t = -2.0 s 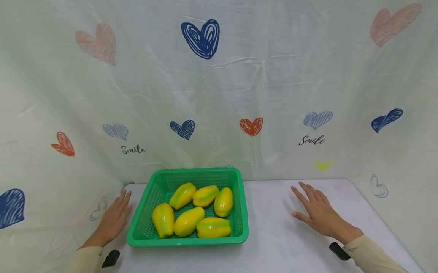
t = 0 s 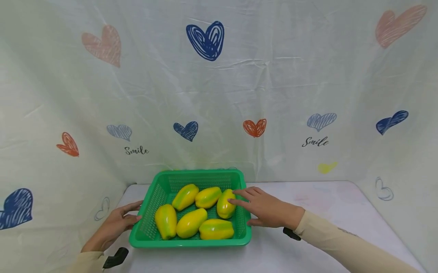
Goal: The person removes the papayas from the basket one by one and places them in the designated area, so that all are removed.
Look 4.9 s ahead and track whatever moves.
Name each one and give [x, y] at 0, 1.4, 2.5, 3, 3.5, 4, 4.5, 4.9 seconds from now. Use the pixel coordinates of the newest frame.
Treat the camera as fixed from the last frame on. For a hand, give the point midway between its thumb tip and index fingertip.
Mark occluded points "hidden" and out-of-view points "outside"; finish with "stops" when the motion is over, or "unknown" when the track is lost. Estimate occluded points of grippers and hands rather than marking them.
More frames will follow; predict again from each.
yellow-green papaya: [216, 229] [216, 229] [220, 231] [222, 232] [222, 231] [222, 229] [222, 223] [227, 214]
right hand: [237, 216] [214, 229] [215, 234] [215, 234] [216, 234] [216, 232] [218, 224] [224, 217]

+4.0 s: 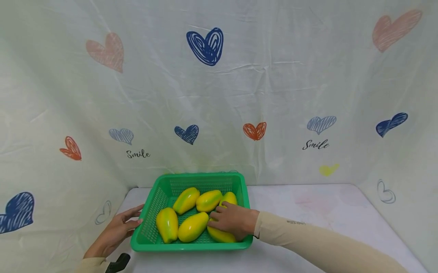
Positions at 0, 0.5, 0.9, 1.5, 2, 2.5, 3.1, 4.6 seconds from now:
yellow-green papaya: [223, 232] [223, 226] [228, 217] [248, 202] [270, 201] [277, 206] [278, 208] [288, 213]
right hand: [217, 235] [219, 226] [225, 219] [245, 207] [270, 204] [277, 209] [278, 211] [281, 214]

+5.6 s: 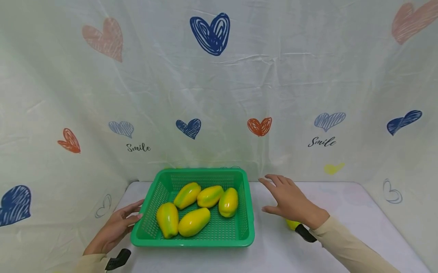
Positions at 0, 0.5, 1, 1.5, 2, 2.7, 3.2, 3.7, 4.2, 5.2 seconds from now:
yellow-green papaya: [229, 202] [229, 202] [229, 202] [229, 202] [228, 204] [229, 205] [229, 209] [225, 206] [232, 200] [280, 197]
right hand: [260, 196] [241, 193] [227, 194] [221, 196] [217, 199] [223, 207] [223, 211] [219, 211] [227, 203] [276, 199]

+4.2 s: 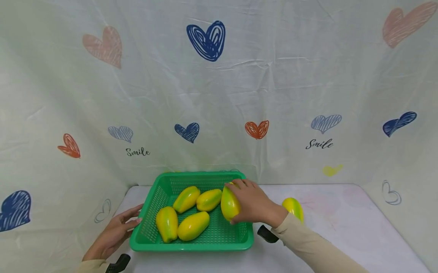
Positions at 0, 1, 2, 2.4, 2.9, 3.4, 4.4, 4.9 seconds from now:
yellow-green papaya: [231, 202] [278, 199] [315, 206] [318, 212] [316, 215] [316, 217] [316, 215] [315, 213]
right hand: [226, 206] [274, 201] [312, 209] [315, 214] [314, 218] [313, 219] [315, 219] [308, 213]

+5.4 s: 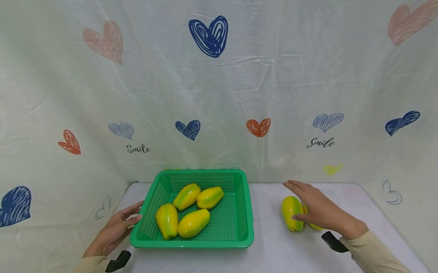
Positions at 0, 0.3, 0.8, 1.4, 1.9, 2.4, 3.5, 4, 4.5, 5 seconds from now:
yellow-green papaya: [194, 224] [194, 224] [194, 224] [194, 224] [194, 224] [194, 224] [192, 225] [189, 227] stops
right hand: [287, 203] [276, 201] [259, 204] [240, 209] [227, 212] [216, 215] [198, 223] [186, 229] [180, 231] [181, 234]

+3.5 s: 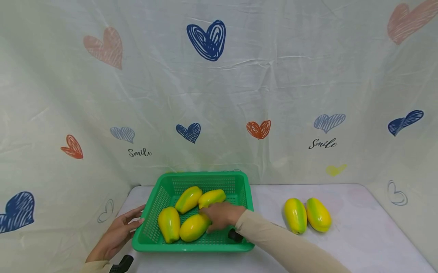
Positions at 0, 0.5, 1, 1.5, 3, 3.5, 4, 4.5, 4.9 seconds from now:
yellow-green papaya: [194, 227] [191, 229] [187, 230] [188, 229] [218, 216] [243, 209] [271, 207] [295, 209] [314, 211]
right hand: [200, 226] [187, 231] [181, 234] [183, 237] [213, 221] [239, 218] [268, 215] [292, 218] [309, 221]

